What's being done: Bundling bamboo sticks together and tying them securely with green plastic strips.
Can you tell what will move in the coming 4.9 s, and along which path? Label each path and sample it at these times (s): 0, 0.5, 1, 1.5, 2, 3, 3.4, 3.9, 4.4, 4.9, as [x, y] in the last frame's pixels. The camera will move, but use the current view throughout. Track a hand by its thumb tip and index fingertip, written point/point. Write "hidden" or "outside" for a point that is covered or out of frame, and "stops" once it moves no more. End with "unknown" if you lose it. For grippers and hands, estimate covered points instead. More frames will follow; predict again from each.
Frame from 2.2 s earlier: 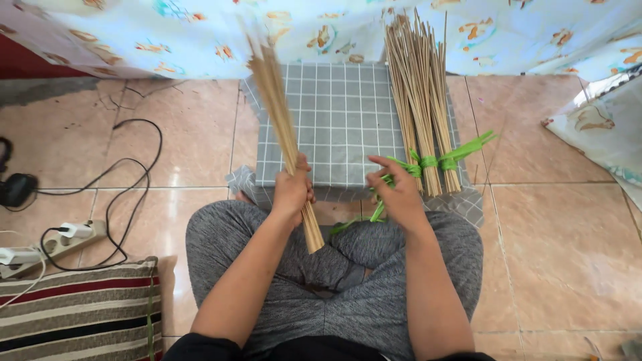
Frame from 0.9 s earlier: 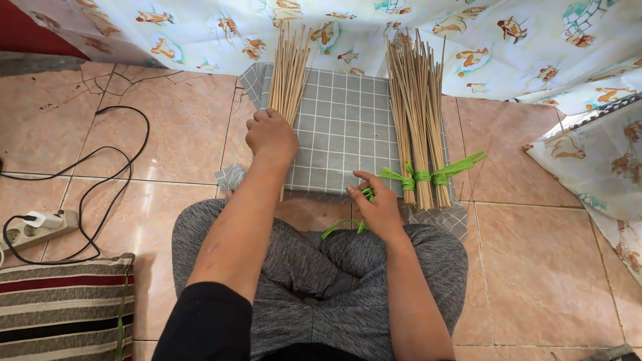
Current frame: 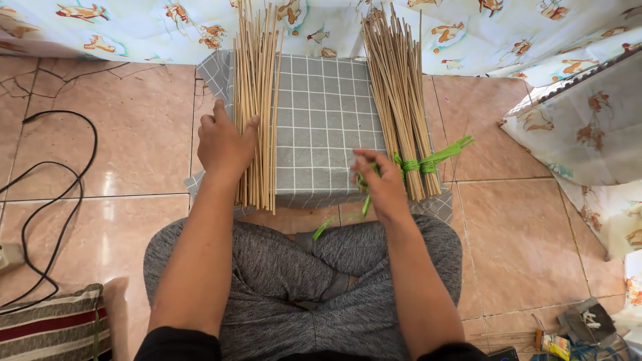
bundle of bamboo sticks: [413, 108] [413, 108] [413, 108] [413, 108] [419, 111] [509, 132] [257, 99] [256, 111] [256, 109] [274, 113]
green plastic strip: [365, 191] [333, 95] [324, 102] stops
green plastic strip: [429, 164] [429, 164] [429, 164] [429, 164] [438, 164] [545, 239] [306, 196] [293, 200] [293, 202] [300, 209]
left hand: [254, 118]/[220, 106] [248, 112]/[212, 101] [257, 121]/[221, 105] [254, 119]/[218, 100] [270, 135]/[243, 119] [333, 169]/[326, 135] [292, 120]/[297, 123] [286, 125]/[281, 128] [283, 130]/[282, 129] [301, 138]/[300, 137]
right hand: [359, 159]/[355, 152] [320, 129]/[343, 91] [344, 168]/[337, 148] [399, 141]/[411, 133] [429, 168]/[459, 146] [535, 245]/[555, 207] [304, 225]/[314, 170] [305, 196]/[302, 188] [308, 198]/[304, 191] [310, 194]/[306, 194]

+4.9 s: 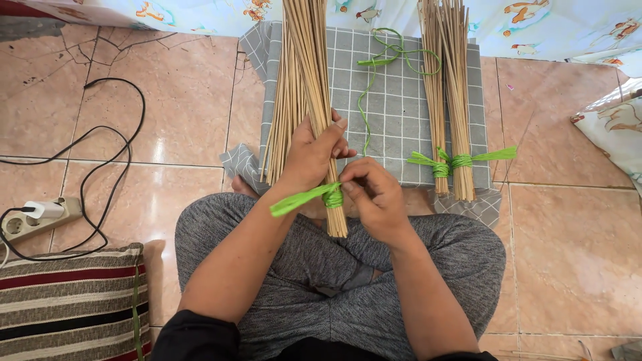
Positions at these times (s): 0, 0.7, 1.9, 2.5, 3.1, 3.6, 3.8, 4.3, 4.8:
bundle of bamboo sticks: [315, 92] [257, 89] [257, 90] [340, 116] [313, 77] [317, 72] [318, 74] [326, 93] [326, 93]
green plastic strip: [331, 195] [373, 173] [425, 126] [394, 117] stops
green plastic strip: [461, 160] [461, 160] [461, 160] [461, 160] [461, 160] [461, 160] [461, 160] [461, 160] [476, 168]
left hand: [341, 121]/[339, 120] [311, 96]/[335, 97] [295, 115]/[302, 135] [345, 134]/[331, 132] [324, 93]/[306, 88] [316, 100]/[303, 75] [319, 103]/[308, 75] [360, 138]/[363, 112] [366, 161]/[369, 142]
right hand: [343, 181]/[340, 181] [471, 153]/[400, 143] [402, 115]/[413, 107] [394, 157]/[420, 132] [399, 160]/[417, 131] [401, 159]/[416, 134] [406, 156]/[417, 137] [479, 155]/[500, 138] [472, 169]/[498, 132]

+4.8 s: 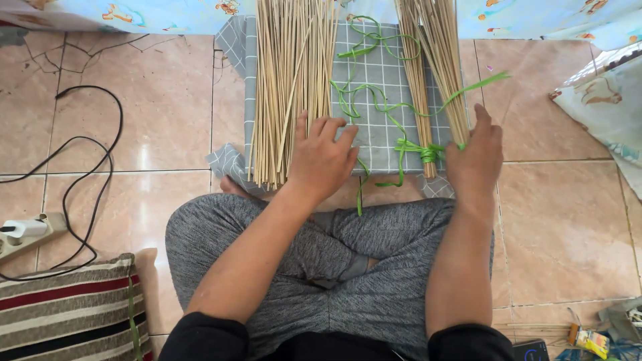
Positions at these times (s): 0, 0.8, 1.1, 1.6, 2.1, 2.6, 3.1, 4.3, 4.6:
bundle of bamboo sticks: [447, 75] [432, 105] [322, 96] [303, 93] [310, 95] [310, 99] [291, 99] [262, 97] [298, 108]
green plastic strip: [460, 146] [449, 196] [350, 189] [324, 178] [323, 179] [326, 175] [339, 163] [414, 94] [340, 35]
left hand: [353, 147]/[355, 127] [374, 148]/[380, 132] [354, 116]/[353, 113] [331, 111]/[327, 114] [334, 113]/[331, 115] [334, 111]/[334, 112] [320, 102]/[331, 95] [300, 110]/[296, 114] [323, 120]/[319, 124]
right hand: [457, 147]/[479, 109] [462, 179]/[463, 135] [367, 168]/[361, 141] [341, 176]/[341, 172] [337, 176]/[336, 176] [342, 171]/[340, 168] [440, 154]/[380, 152] [391, 102]/[453, 59] [409, 119]/[415, 92]

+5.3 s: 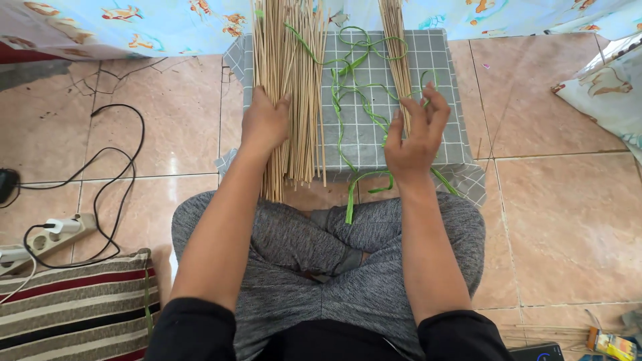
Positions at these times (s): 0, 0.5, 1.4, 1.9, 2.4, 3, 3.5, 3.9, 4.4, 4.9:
bundle of bamboo sticks: [268, 90] [275, 75] [269, 82] [269, 82] [269, 82] hidden hidden hidden hidden hidden
thin bundle of bamboo sticks: [399, 72] [399, 72] [399, 72] [399, 72] [404, 76] [401, 80] [301, 84] [265, 81] [251, 78] [246, 77]
green plastic strip: [369, 110] [369, 110] [369, 110] [369, 110] [369, 110] [369, 110] hidden hidden hidden [356, 129]
green plastic strip: [341, 119] [341, 119] [341, 119] [370, 128] [386, 132] [384, 153] [299, 149] [273, 122] [286, 111] [287, 108]
left hand: [282, 96]/[260, 93] [287, 97]/[261, 77] [288, 98]/[261, 87] [274, 103]/[265, 96] [277, 95]/[250, 84] [302, 97]/[305, 91] [340, 117]/[347, 109] [295, 90]/[296, 80] [299, 89]/[299, 76] [311, 93]/[328, 92]
right hand: [399, 107]/[398, 99] [389, 112]/[392, 102] [341, 135]/[337, 119] [368, 119]/[365, 110] [407, 129]/[428, 106] [413, 153]/[425, 113] [340, 152]/[343, 114] [351, 151]/[347, 128] [349, 142]/[354, 117] [346, 146]/[337, 139]

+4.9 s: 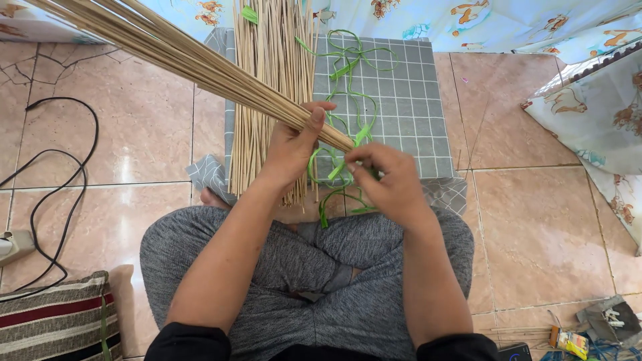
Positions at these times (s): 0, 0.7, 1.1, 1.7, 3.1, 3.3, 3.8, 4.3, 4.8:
thin bundle of bamboo sticks: [239, 85] [210, 85] [264, 93] [279, 99] [150, 89] [205, 107] [269, 109] [248, 78] [262, 74]
green plastic strip: [359, 145] [389, 134] stops
green plastic strip: [353, 152] [303, 153] [305, 182] [306, 193] [348, 206] [419, 105] hidden hidden hidden
left hand: [318, 108]/[331, 106] [241, 86]/[243, 82] [286, 95]/[288, 89] [291, 106]/[300, 108] [157, 73]/[196, 97] [211, 96]/[240, 116] [275, 124]/[284, 134] [257, 101]/[249, 107] [268, 99]/[250, 91]
right hand: [352, 165]/[344, 158] [387, 131]/[389, 113] [323, 184]/[311, 167] [315, 184]/[311, 177] [357, 190]/[353, 190] [419, 73]/[411, 74] [380, 128]/[384, 97] [370, 147]/[377, 131] [371, 149]/[376, 135]

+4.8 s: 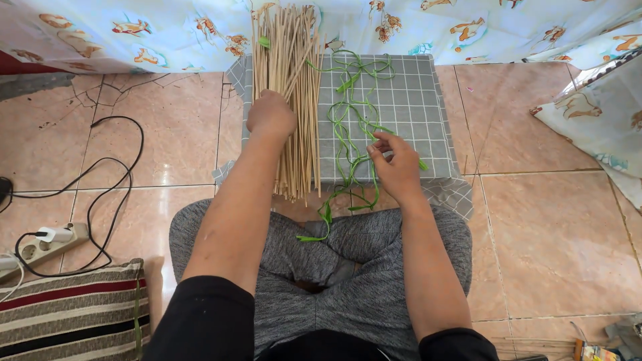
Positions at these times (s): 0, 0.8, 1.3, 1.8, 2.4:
left hand: [281, 111]/[267, 105] [284, 116]/[266, 113] [258, 124]/[246, 117] [292, 122]/[269, 114] [280, 114]/[280, 116]

